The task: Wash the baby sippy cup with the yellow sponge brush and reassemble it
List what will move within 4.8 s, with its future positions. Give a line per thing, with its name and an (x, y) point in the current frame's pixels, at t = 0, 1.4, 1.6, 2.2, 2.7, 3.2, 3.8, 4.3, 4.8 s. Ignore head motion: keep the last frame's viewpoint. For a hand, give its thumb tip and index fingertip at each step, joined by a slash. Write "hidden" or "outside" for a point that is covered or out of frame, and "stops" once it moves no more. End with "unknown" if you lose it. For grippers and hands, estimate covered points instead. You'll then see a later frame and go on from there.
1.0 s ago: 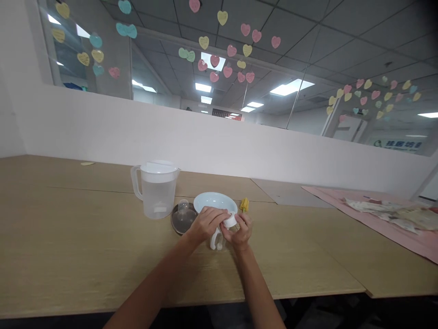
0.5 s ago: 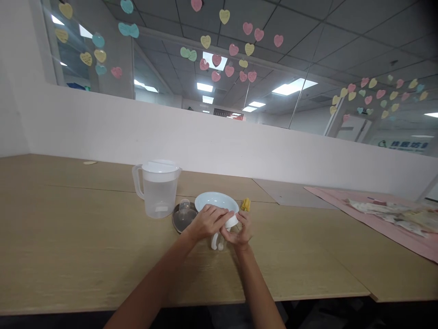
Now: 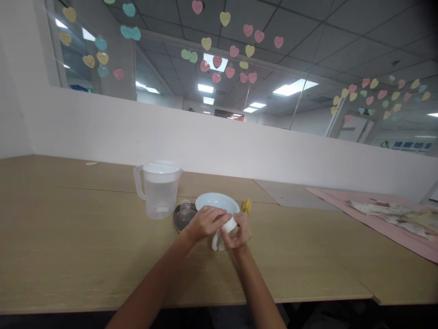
white screw ring with teat: (230, 224) (248, 216) (247, 216) (239, 218) (234, 214) (232, 215) (229, 218) stops
left hand: (223, 222)/(231, 216) (233, 230)/(239, 228) (233, 230)/(240, 227) (230, 230)/(233, 234) (228, 226)/(230, 222) (227, 225)/(225, 216) (227, 227)/(225, 212) (230, 226)/(226, 212) (224, 220)/(227, 213)
right hand: (223, 229)/(231, 218) (243, 215)/(251, 209) (244, 217)/(250, 211) (239, 219)/(241, 213) (237, 219)/(240, 214) (238, 220)/(239, 213) (236, 219)/(236, 213) (237, 218)/(232, 216) (238, 216)/(231, 220)

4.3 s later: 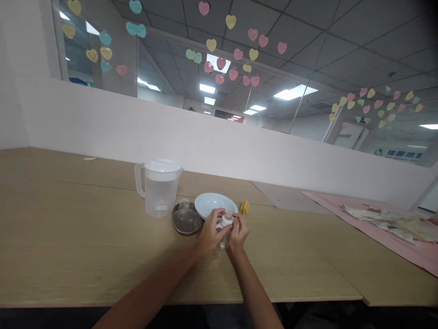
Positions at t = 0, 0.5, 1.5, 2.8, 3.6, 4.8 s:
left hand: (228, 225)/(226, 212) (223, 220)/(226, 213) (221, 220)/(224, 213) (225, 223)/(227, 213) (224, 223)/(226, 214) (188, 207)/(189, 199)

